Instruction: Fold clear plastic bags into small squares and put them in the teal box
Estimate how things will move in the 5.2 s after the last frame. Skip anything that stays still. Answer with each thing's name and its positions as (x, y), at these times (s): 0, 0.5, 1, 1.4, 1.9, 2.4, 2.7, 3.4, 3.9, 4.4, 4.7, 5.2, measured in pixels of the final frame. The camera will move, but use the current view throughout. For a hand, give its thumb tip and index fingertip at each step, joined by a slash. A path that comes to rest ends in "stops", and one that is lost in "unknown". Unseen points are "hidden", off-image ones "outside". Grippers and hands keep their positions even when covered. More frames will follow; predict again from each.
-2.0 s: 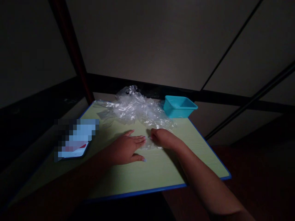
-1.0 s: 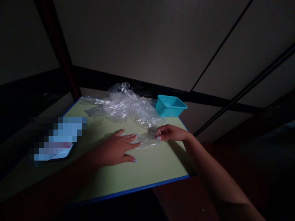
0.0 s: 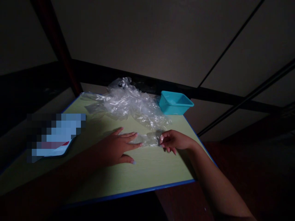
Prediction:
right hand: (162, 148)/(162, 146) (163, 147)/(164, 145) (159, 133)/(164, 137) (159, 137)/(164, 139) (158, 132)/(157, 128) (144, 157)/(143, 135) (146, 161)/(148, 136) (143, 156)/(142, 135) unknown

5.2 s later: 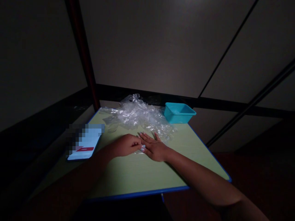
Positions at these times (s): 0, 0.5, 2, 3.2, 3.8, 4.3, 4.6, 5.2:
left hand: (142, 146)/(138, 150) (139, 154)/(135, 148) (131, 155)/(128, 153) (136, 141)/(133, 140) (140, 143)/(137, 145) (140, 139)/(137, 143) (140, 131)/(140, 137) (133, 125)/(138, 134)
right hand: (141, 150)/(137, 138) (148, 154)/(143, 138) unknown

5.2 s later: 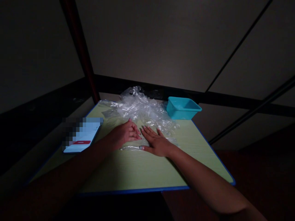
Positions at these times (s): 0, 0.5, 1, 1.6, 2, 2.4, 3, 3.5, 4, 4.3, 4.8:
left hand: (132, 119)/(136, 129) (128, 117)/(139, 125) (130, 120)/(139, 129) (125, 116)/(136, 123) (127, 117)/(137, 125) (128, 117)/(136, 127) (135, 119)/(145, 134) (138, 120)/(142, 136) (127, 113)/(134, 125) (127, 113)/(135, 126) (129, 116)/(136, 130)

